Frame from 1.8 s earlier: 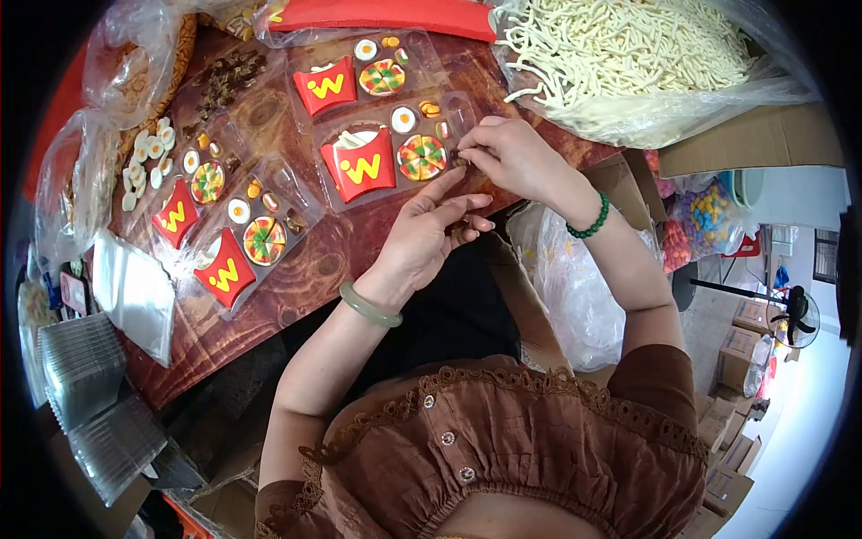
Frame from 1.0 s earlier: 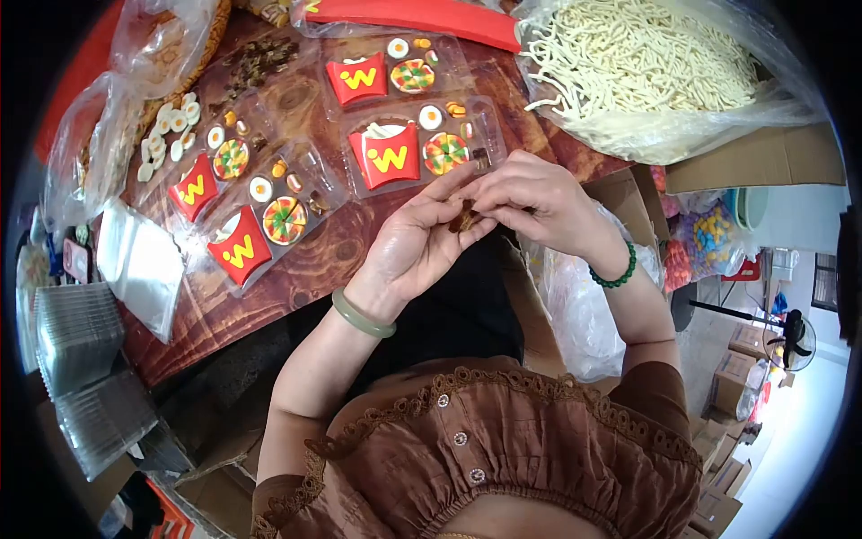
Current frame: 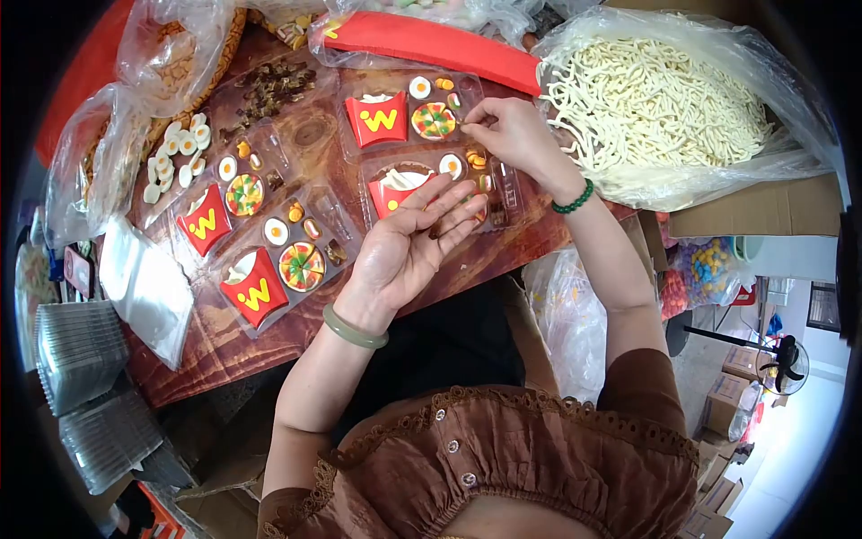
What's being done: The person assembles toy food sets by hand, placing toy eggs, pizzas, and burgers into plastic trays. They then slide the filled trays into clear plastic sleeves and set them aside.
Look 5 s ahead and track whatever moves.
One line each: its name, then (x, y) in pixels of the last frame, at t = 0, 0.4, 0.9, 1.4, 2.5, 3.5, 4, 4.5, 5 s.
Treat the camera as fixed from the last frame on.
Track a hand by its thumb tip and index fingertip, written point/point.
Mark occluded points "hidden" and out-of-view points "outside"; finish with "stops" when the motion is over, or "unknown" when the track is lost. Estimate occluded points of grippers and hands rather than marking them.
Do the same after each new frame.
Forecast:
green toy ice cream cone: hidden hidden hidden hidden hidden hidden hidden (482, 58) (465, 97)
green toy ice cream cone: hidden hidden hidden hidden hidden hidden hidden (500, 64) (531, 125)
green toy ice cream cone: hidden hidden hidden hidden hidden hidden hidden outside (316, 58)
handful of brown toy cola bottles: (431, 230) (421, 230) (420, 230) (408, 231) hidden hidden hidden hidden hidden
left hand: (434, 204)/(451, 176) (424, 201)/(442, 172) (421, 202)/(439, 171) (411, 205)/(428, 172) (305, 32)/(292, 13) outside outside outside (307, 69)/(304, 43)
right hand: (472, 126)/(477, 119) (473, 124)/(474, 114) (462, 110)/(468, 102) (474, 125)/(476, 119) (483, 28)/(480, 23) outside outside (508, 45)/(496, 31) (533, 122)/(541, 114)

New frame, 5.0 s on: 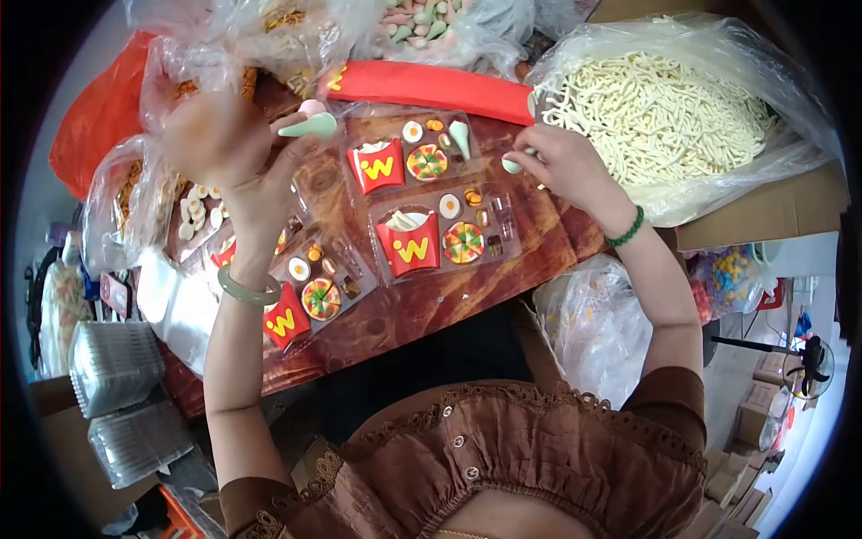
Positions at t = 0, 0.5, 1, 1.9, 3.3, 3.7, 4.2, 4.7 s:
clear plastic tray lid: hidden hidden hidden (80, 416) (81, 420) (80, 414) (73, 407) (281, 305)
green toy ice cream cone: (513, 163) (486, 218) hidden hidden hidden hidden hidden hidden
green toy ice cream cone: (312, 127) (299, 163) (290, 191) stops
pink toy ice cream cone: (312, 109) (262, 196) (320, 268) (272, 339) (272, 339) (272, 339) (272, 339) hidden
left hand: (306, 140)/(300, 116) (285, 219)/(288, 204) (345, 292)/(350, 258) (166, 376)/(148, 370) (110, 410)/(94, 411) (106, 404)/(89, 406) (87, 417)/(83, 440) (240, 318)/(235, 311)
right hand: (515, 160)/(522, 151) (494, 242)/(506, 226) (454, 249)/(458, 236) (117, 340)/(115, 326) (91, 395)/(90, 369) (95, 386)/(93, 376) (59, 391)/(62, 384) (311, 329)/(240, 269)

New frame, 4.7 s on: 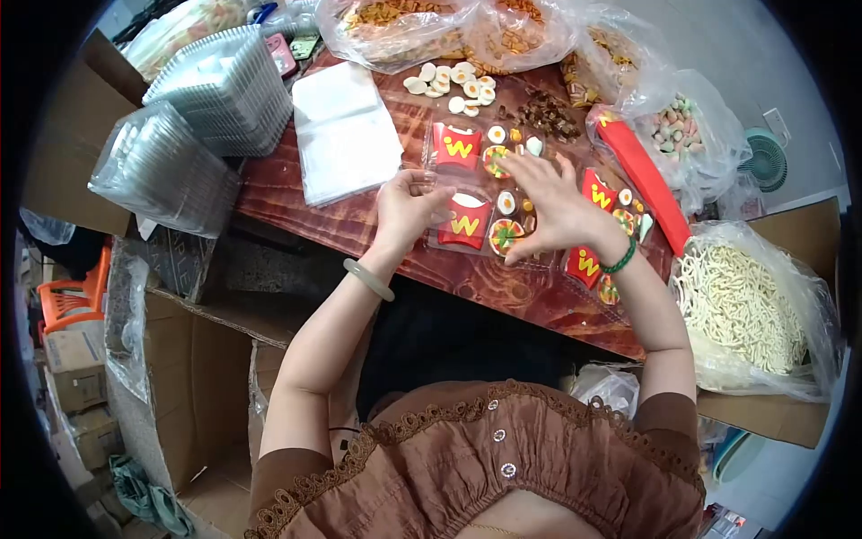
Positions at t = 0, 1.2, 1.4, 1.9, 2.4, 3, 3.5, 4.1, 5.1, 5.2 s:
clear tray of toy food: (496, 226) (496, 226) (496, 226) (496, 226) (496, 226) (496, 226) (484, 231) (438, 227) (421, 215) (413, 213)
clear plastic tray lid: (493, 213) (485, 228) (485, 228) (485, 228) (485, 228) (485, 228) (483, 231) (436, 227) (420, 216) (412, 213)
left hand: (449, 187)/(435, 178) (371, 194)/(343, 155) (361, 180)/(349, 163) (340, 148)/(336, 149) (345, 157)/(338, 156) (340, 167)/(348, 155) (366, 181)/(355, 172) (369, 189)/(366, 181) (366, 224)/(360, 224) (373, 225)/(367, 226)
right hand: (512, 250)/(504, 160) (370, 125)/(369, 125) (375, 137)/(374, 122) (359, 137)/(387, 126) (353, 154)/(381, 127) (458, 229)/(465, 154) (479, 272)/(467, 203) (445, 256)/(414, 201) (411, 247)/(420, 181) (401, 243)/(421, 178)

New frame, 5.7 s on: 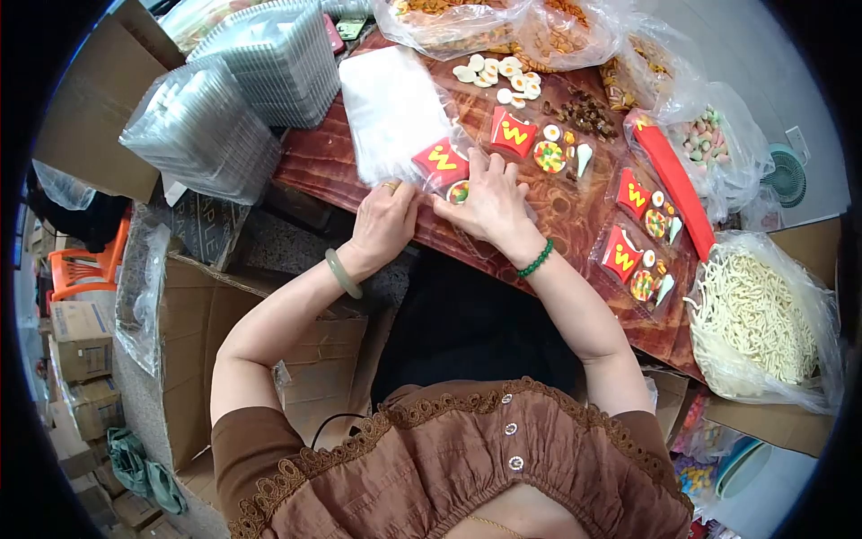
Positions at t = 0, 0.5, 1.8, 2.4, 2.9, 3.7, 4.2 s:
clear tray of toy food: (459, 183) (461, 194) (522, 328) (511, 321) (510, 330) (515, 355) (516, 332)
clear plastic sleeve: (397, 121) (403, 129) (521, 319) (511, 314) (510, 327) (515, 354) (516, 332)
clear plastic tray lid: (459, 183) (461, 194) (522, 328) (511, 321) (510, 330) (515, 355) (516, 332)
pink toy ice cream cone: hidden (500, 223) (557, 310) (525, 282) (532, 291) (554, 367) (560, 343)
left hand: (418, 195)/(412, 194) (447, 187)/(452, 164) (532, 253)/(540, 251) (498, 263)/(503, 260) (506, 309)/(510, 280) (492, 343)/(495, 319) (384, 170)/(369, 147)
right hand: (444, 206)/(480, 153) (507, 258)/(495, 215) (551, 261)/(552, 251) (633, 278)/(630, 257) (579, 310)/(579, 301) (519, 300)/(526, 266) (249, 44)/(276, 28)

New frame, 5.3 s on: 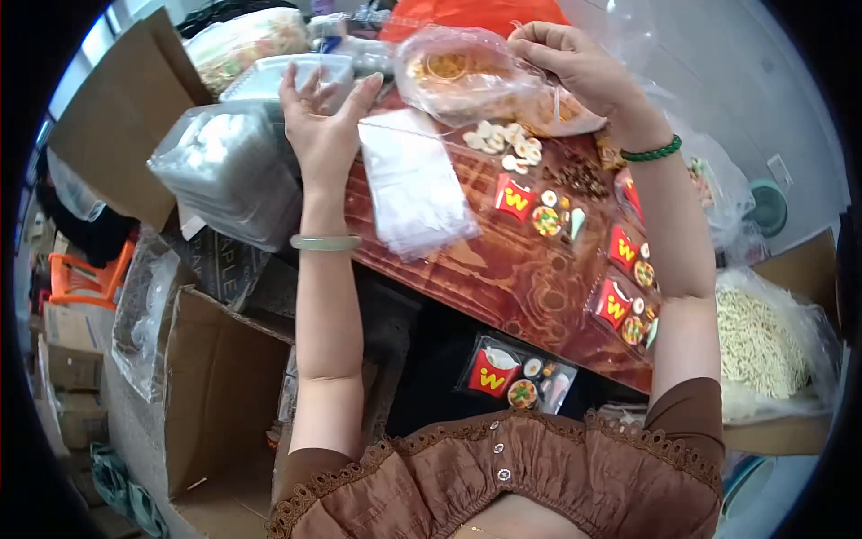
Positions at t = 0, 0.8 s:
clear plastic tray lid: (492, 88) (538, 214)
left hand: (377, 86)/(320, 72) (431, 228)/(423, 213)
right hand: (511, 49)/(505, 56) (531, 251)/(536, 189)

